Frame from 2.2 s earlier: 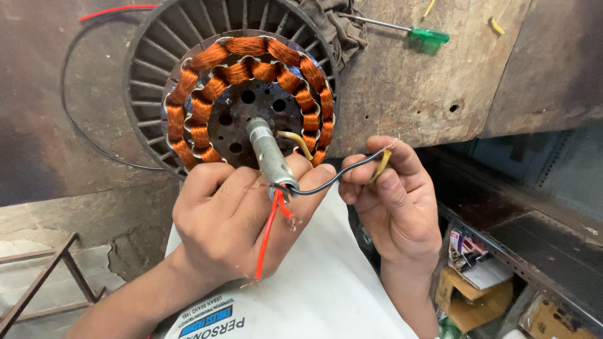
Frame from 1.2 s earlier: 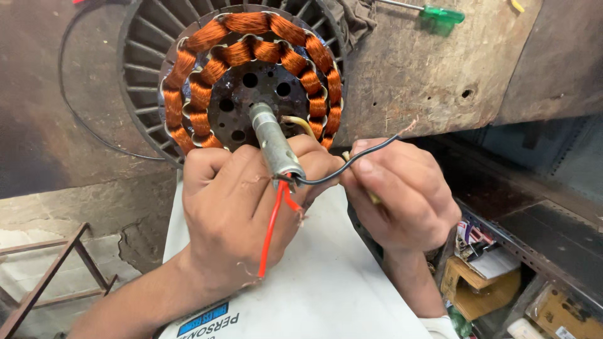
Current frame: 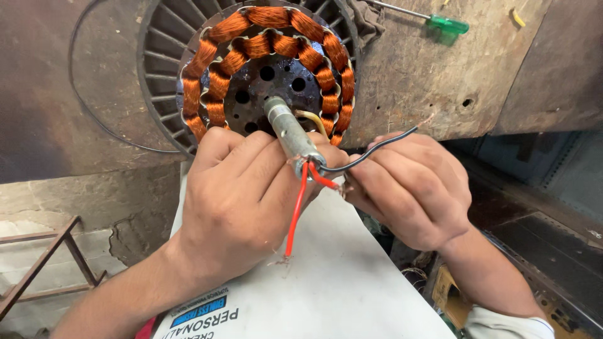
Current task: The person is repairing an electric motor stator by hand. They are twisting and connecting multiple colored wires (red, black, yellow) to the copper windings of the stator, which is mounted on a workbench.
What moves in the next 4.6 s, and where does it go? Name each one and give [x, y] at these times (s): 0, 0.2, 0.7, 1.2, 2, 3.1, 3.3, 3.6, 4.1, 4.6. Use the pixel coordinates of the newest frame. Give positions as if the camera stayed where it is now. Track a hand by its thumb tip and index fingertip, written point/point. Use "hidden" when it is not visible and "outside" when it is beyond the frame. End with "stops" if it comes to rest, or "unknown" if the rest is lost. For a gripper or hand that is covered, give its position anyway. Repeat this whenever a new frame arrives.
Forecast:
yellow insulating sleeve: [367, 169] [365, 170] [382, 156] [399, 142] [379, 155] [342, 158] [338, 153] [334, 151] [320, 151] [320, 146]
left hand: [319, 177]/[331, 146] [320, 167]/[334, 143] [316, 169]/[332, 143] [326, 158]/[330, 144] [336, 161]/[334, 141] [289, 160]/[286, 153] [290, 160]/[292, 135] [259, 172]/[252, 142] [264, 175]/[280, 140] [245, 158]/[232, 176]
right hand: [347, 167]/[360, 161] [355, 167]/[350, 153] [346, 156]/[355, 158] [404, 150]/[395, 125] [379, 163]/[371, 149] [345, 168]/[355, 151] [338, 160]/[351, 146] [325, 155]/[346, 146] [327, 161]/[349, 145] [328, 155]/[340, 141]

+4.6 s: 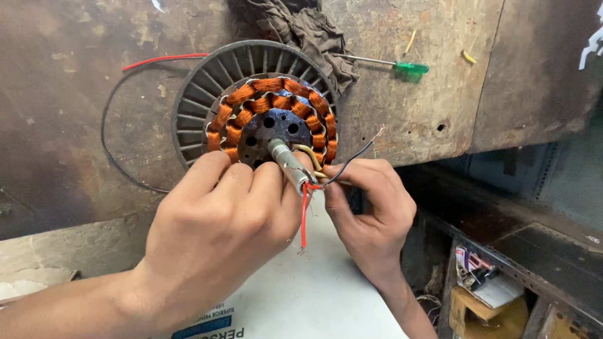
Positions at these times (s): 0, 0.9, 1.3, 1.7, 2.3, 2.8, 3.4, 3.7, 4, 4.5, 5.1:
yellow insulating sleeve: [320, 175] [330, 167] [324, 180] [323, 175] [320, 165] [321, 171] [318, 171] [311, 171] [303, 172] [291, 172] [291, 165]
left hand: [263, 188]/[254, 203] [280, 175]/[293, 149] [293, 201]/[303, 186] [284, 184]/[290, 175] [292, 206]/[301, 187] [270, 204]/[295, 179] [268, 207]/[243, 186] [285, 196]/[301, 178] [288, 196]/[302, 179] [286, 197]/[294, 182] [299, 188]/[300, 165]
right hand: [328, 183]/[336, 170] [340, 185]/[350, 160] [324, 196]/[333, 184] [335, 193]/[345, 187] [351, 169]/[354, 159] [344, 174]/[348, 162] [349, 196]/[364, 176] [314, 207]/[325, 188] [323, 209]/[328, 194] [332, 197]/[335, 192] [342, 184]/[344, 165]

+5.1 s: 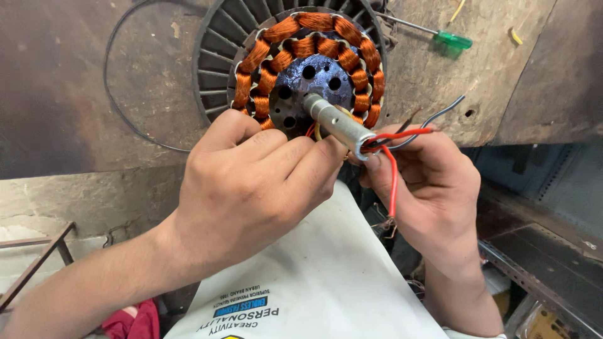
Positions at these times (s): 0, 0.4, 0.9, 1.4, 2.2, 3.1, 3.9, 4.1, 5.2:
left hand: [332, 158]/[339, 130] [326, 168]/[335, 138] [333, 161]/[333, 131] [322, 165]/[328, 130] [328, 172]/[329, 149] [335, 162]/[329, 148] [339, 158]/[331, 139] [346, 164]/[336, 139] [343, 157]/[332, 151]
right hand: [373, 160]/[378, 139] [365, 153]/[367, 136] [360, 155]/[373, 142] [345, 163]/[337, 172] [376, 152]/[370, 138] [365, 151]/[367, 121] [361, 172]/[364, 154] [355, 180]/[364, 162] [357, 171]/[381, 144]

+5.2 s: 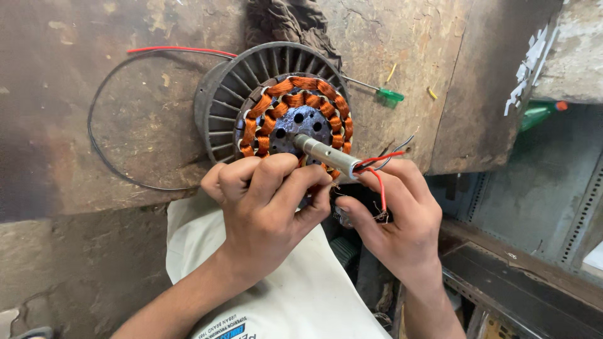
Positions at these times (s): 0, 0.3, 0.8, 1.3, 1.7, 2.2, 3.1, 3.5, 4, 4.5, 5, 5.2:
left hand: [324, 187]/[317, 182] [324, 189]/[320, 181] [327, 190]/[321, 176] [326, 190]/[317, 180] [322, 187]/[315, 172] [323, 188]/[314, 165] [322, 185]/[313, 166] [317, 184]/[316, 166] [328, 193]/[321, 176] [327, 184]/[317, 170] stops
right hand: [337, 198]/[356, 174] [341, 186]/[348, 171] [342, 204]/[352, 179] [341, 204]/[348, 189] [336, 180]/[341, 163] [335, 174]/[337, 157] [335, 188]/[339, 170] [332, 188]/[349, 175] [342, 187]/[343, 166] [343, 191]/[353, 172] [342, 196]/[347, 183] [345, 178]/[346, 161]

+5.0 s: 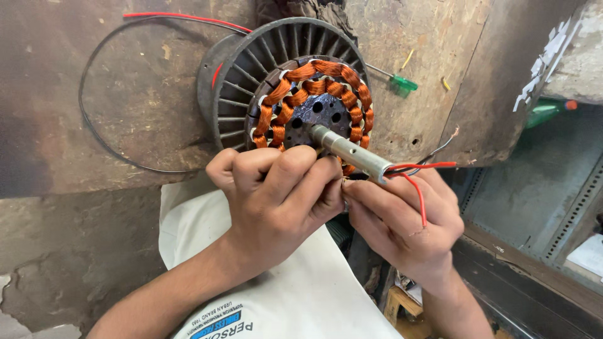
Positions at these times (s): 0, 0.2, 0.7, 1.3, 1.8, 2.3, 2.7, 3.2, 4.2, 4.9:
left hand: [341, 187]/[328, 169] [340, 183]/[332, 167] [340, 182]/[330, 168] [334, 185]/[330, 165] [332, 182]/[332, 168] [337, 180]/[333, 164] [330, 183]/[328, 173] stops
right hand: [350, 194]/[358, 182] [355, 175]/[360, 158] [356, 193]/[362, 177] [371, 169]/[354, 183] [365, 189]/[361, 195] [359, 179]/[354, 177] [363, 188]/[371, 186] [346, 185]/[351, 171] [345, 198]/[351, 187] [352, 191]/[348, 187]

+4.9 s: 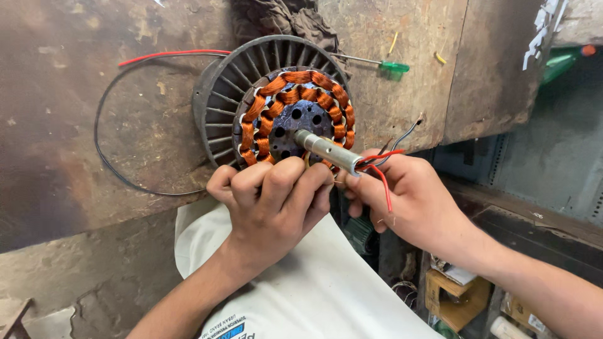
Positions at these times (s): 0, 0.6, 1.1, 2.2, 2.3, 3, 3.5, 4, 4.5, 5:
yellow insulating sleeve: [307, 156] [308, 157] [314, 159] [314, 153] [319, 150] [316, 151] [315, 151] [312, 159] [308, 156] [304, 154]
left hand: [326, 183]/[322, 174] [326, 181]/[323, 176] [331, 187]/[328, 176] [329, 190]/[334, 167] [330, 188]/[332, 166] [330, 181]/[327, 162] [334, 181]/[329, 166] [313, 194]/[317, 166] [302, 196]/[313, 158] [302, 192]/[298, 185]
right hand: [352, 184]/[348, 180] [357, 201]/[350, 177] [351, 191]/[350, 176] [356, 176]/[351, 161] [356, 177]/[351, 160] [349, 186]/[354, 171] [348, 184]/[351, 164] [342, 183]/[345, 161] [333, 183]/[338, 173] [330, 181]/[340, 172]

